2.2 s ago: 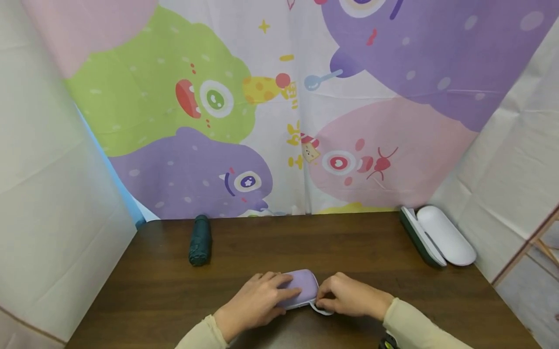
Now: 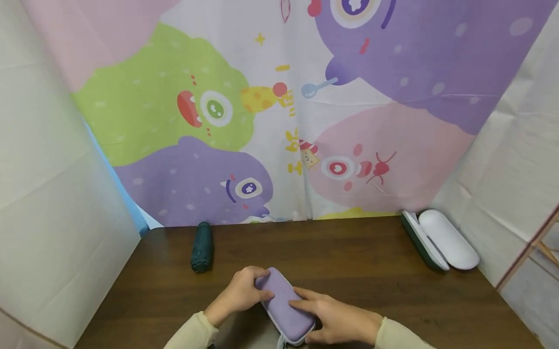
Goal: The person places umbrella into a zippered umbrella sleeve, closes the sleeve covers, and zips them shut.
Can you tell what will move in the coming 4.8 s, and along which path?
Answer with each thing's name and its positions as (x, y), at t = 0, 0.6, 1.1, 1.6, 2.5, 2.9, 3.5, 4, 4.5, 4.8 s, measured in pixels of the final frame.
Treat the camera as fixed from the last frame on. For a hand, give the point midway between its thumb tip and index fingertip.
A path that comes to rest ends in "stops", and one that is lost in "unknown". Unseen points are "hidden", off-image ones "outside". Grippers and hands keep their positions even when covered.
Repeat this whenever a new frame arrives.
purple zippered umbrella case: (286, 305) (280, 293) (277, 283) (274, 273) (271, 261) (270, 256) (270, 246) (269, 242) stops
left hand: (270, 278) (270, 268) (268, 258) (264, 250) (262, 242) (260, 242) (261, 234) stops
right hand: (291, 311) (285, 301) (280, 291) (276, 281) (271, 272) (270, 265) (268, 255) (268, 250) (266, 246) (271, 248)

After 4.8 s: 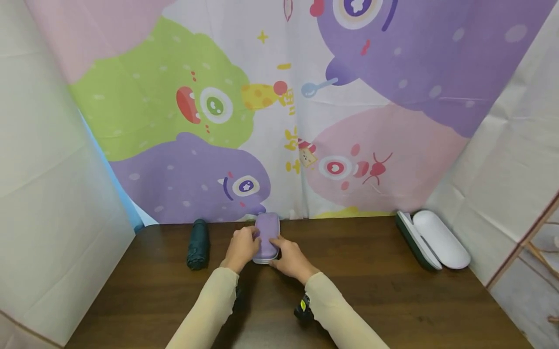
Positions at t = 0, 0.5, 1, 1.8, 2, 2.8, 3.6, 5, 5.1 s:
green zippered umbrella case with white lining: (432, 239) (432, 239) (432, 239) (432, 239) (432, 239) (432, 239) (429, 239) (402, 253) (397, 254)
left hand: (259, 233) (268, 243) (287, 258) (313, 271) (320, 271) (349, 287) (355, 293) (335, 272) (335, 271)
right hand: (267, 246) (287, 249) (312, 245) (363, 211) (377, 206) (415, 212) (433, 232) (414, 244) (409, 246)

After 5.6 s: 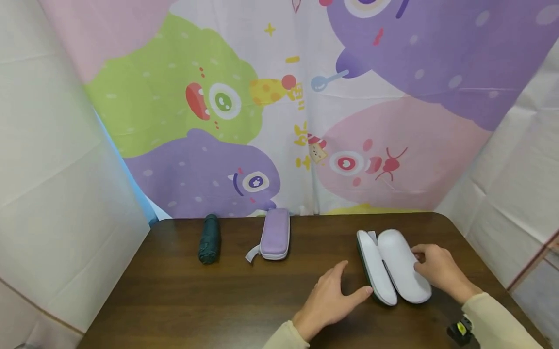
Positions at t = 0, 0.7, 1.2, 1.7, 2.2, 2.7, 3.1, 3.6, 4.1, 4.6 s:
green zippered umbrella case with white lining: (393, 267) (378, 279) (367, 285) (352, 290) (338, 299) (330, 304) (324, 306) (317, 307) (312, 308) (311, 308)
left hand: (351, 268) (348, 264) (333, 269) (319, 274) (305, 282) (298, 288) (292, 291) (288, 292) (284, 291) (269, 274)
right hand: (406, 253) (388, 265) (377, 270) (364, 277) (351, 285) (344, 290) (338, 293) (333, 293) (328, 287) (327, 288)

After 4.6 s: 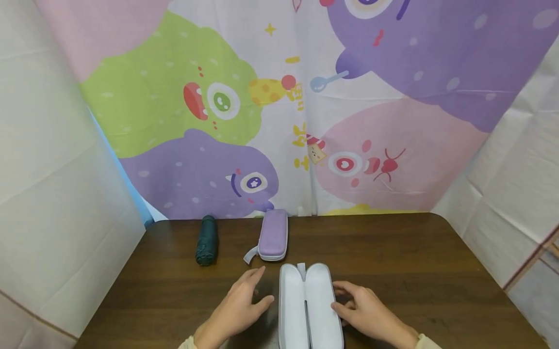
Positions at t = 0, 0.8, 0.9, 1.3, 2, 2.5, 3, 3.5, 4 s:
folded dark green umbrella: (207, 240) (207, 240) (207, 240) (207, 240) (208, 240) (208, 240) (208, 242) (209, 246) (214, 251)
left hand: (268, 275) (222, 231) (215, 225) (207, 214) (200, 217) (208, 232) (207, 236) (210, 241) (217, 246)

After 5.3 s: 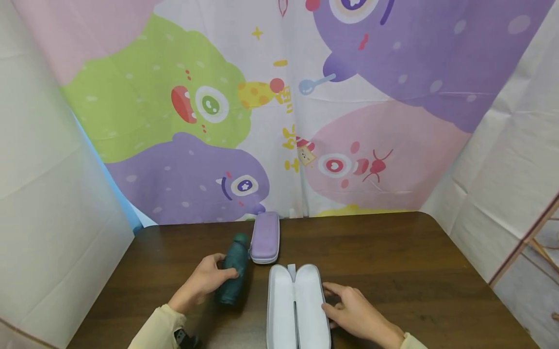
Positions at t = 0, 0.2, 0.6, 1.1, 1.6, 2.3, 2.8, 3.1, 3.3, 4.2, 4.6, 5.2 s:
green zippered umbrella case with white lining: (298, 310) (298, 310) (297, 310) (295, 311) (292, 311) (286, 309) stops
folded dark green umbrella: (234, 269) (238, 273) (252, 278) (265, 284) (271, 296) (267, 306) (268, 312) (269, 311) (277, 314) stops
left hand: (235, 262) (239, 265) (250, 269) (265, 275) (271, 286) (268, 294) (267, 285) (261, 283) (257, 286) (265, 290) stops
right hand: (316, 289) (315, 289) (315, 289) (314, 289) (311, 288) (306, 283) (306, 283) (305, 283) (307, 285) (309, 292) (306, 290) (297, 292)

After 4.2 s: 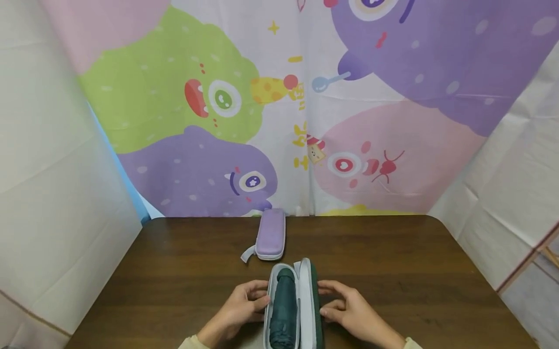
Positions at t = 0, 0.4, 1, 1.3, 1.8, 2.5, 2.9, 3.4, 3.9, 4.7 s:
green zippered umbrella case with white lining: (293, 307) (296, 308) (293, 308) (291, 308) (290, 308) (285, 309) stops
left hand: (270, 286) (274, 289) (272, 290) (272, 289) (270, 276) (287, 271) (289, 278) (289, 278) (288, 278) (290, 282)
right hand: (314, 290) (311, 288) (303, 289) (298, 289) (292, 290) (291, 278) (293, 277) (297, 277) (294, 286) (297, 293)

